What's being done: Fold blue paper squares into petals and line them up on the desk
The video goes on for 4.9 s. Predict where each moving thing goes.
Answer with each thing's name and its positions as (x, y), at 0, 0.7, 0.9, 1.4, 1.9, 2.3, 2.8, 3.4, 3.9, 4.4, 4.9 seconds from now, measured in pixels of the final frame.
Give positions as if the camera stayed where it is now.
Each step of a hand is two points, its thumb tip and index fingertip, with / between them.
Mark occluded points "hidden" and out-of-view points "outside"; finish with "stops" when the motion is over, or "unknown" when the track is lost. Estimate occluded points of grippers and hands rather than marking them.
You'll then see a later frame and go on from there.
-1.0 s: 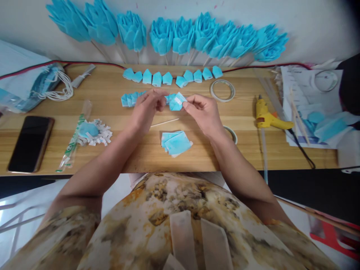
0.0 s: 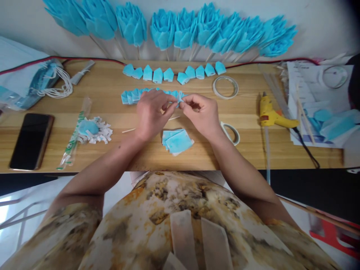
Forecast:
left hand: (177, 103)/(175, 105) (176, 105)/(173, 109) (175, 105)/(174, 108) (173, 105)/(172, 110) (174, 107)/(170, 110) (173, 97)/(171, 102) (174, 96)/(170, 102) (174, 94)/(172, 103) (172, 99)/(170, 103) (180, 104)/(174, 107) (178, 103)/(173, 108)
right hand: (180, 103)/(179, 107) (182, 106)/(178, 109) (182, 106)/(179, 109) (181, 106)/(179, 109) (181, 106)/(178, 110) (180, 104)/(180, 107) (183, 103)/(180, 105) (180, 102)/(180, 89) (185, 101)/(183, 105) (181, 105)/(181, 110) (182, 103)/(181, 111)

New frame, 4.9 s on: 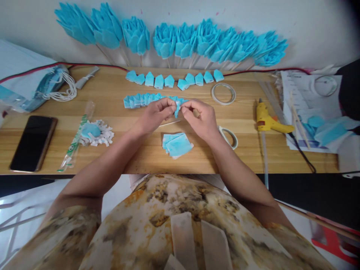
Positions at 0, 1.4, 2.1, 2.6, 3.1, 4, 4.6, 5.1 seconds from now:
folded blue paper petal: (178, 108) (59, 48) (46, 80) (47, 86) (58, 86) (108, 99) (131, 103) (116, 99)
left hand: (179, 108)/(174, 113) (42, 43)/(44, 59) (35, 83)/(34, 89) (36, 87)/(32, 96) (49, 84)/(46, 95) (93, 84)/(101, 92) (125, 104)/(125, 107) (110, 97)/(109, 100)
right hand: (182, 108)/(181, 115) (113, 112)/(115, 119) (99, 120)/(96, 122) (88, 117)/(85, 116) (94, 126)/(85, 118) (118, 94)/(121, 97) (133, 90)/(135, 96) (136, 89)/(134, 91)

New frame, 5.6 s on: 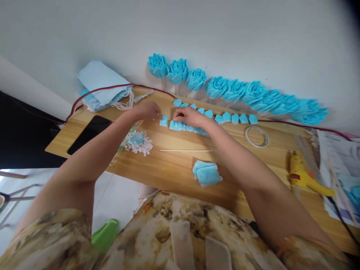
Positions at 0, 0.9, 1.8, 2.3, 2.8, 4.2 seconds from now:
left hand: (160, 118)/(156, 121) (165, 119)/(163, 122) (161, 127)/(166, 126) (158, 130)/(163, 130) (158, 132)/(164, 130) (159, 131)/(165, 128)
right hand: (173, 120)/(174, 121) (173, 119)/(175, 121) (173, 120)/(173, 121) (181, 117)/(169, 119) (177, 119)/(169, 123) (177, 115)/(169, 120)

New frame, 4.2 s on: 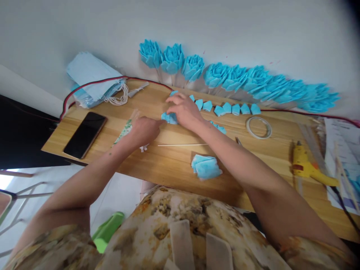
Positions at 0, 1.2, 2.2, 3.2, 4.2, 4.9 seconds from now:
thin wooden stick: (184, 145) (184, 145) (184, 145) (184, 145) (188, 143) (196, 142)
left hand: (156, 127)/(162, 123) (158, 126)/(163, 121) (157, 127)/(162, 122) (187, 148)/(185, 149) (183, 142)/(180, 144) (202, 154)/(198, 154)
right hand: (174, 109)/(165, 114) (175, 107)/(165, 110) (168, 113)/(166, 114) (261, 154)/(249, 139) (235, 161)/(224, 153) (210, 162)/(206, 159)

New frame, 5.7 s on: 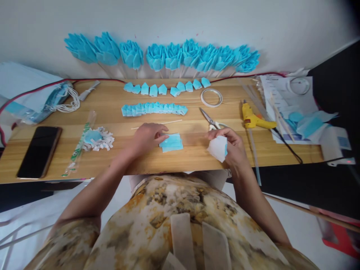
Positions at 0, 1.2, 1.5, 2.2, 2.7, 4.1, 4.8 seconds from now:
blue paper square: (218, 149) (173, 144) (172, 145) (175, 142) (176, 143) (178, 147) (178, 128)
blue paper square: (172, 143) (167, 133) (156, 129) (142, 138) stops
white-handled scissors: (214, 124) (214, 124) (214, 124) (214, 124) (214, 124) (217, 125) (216, 136)
left hand: (167, 136)/(167, 133) (170, 124)/(172, 116) (153, 121)/(158, 115) (178, 153)/(180, 146) (178, 154)/(179, 149) (177, 139)/(176, 140) (178, 119)/(176, 108)
right hand: (216, 138)/(216, 139) (183, 140)/(182, 140) (185, 140)/(183, 142) (187, 141)/(186, 142) (187, 139)/(187, 141) (215, 130)/(217, 120) (206, 157)/(205, 127)

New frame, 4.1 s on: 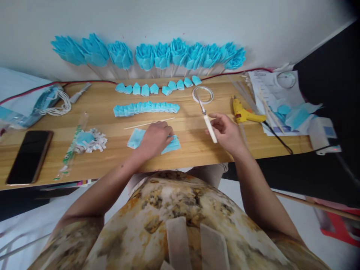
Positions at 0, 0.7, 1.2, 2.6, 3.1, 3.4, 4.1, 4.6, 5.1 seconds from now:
blue paper square: (172, 145) (169, 125) (167, 123) (168, 124) (167, 124) (169, 123) (169, 126) (169, 129) (170, 130)
white-handled scissors: (207, 120) (205, 130) (186, 130) (186, 129) (208, 116) (200, 119) (181, 116) (179, 118) (185, 118)
left hand: (170, 136)/(169, 137) (168, 116)/(166, 106) (166, 114)/(163, 101) (173, 121)/(166, 125) (170, 118)/(166, 124) (171, 119)/(168, 123) (175, 122)/(174, 128) (174, 123)/(173, 130) (175, 124)/(172, 132)
right hand: (206, 125)/(207, 115) (197, 151)/(195, 122) (180, 142)/(181, 123) (180, 136)/(181, 124) (194, 128)/(200, 113) (186, 128)/(193, 115) (178, 123)/(177, 111) (176, 126)/(175, 115) (176, 126)/(177, 114)

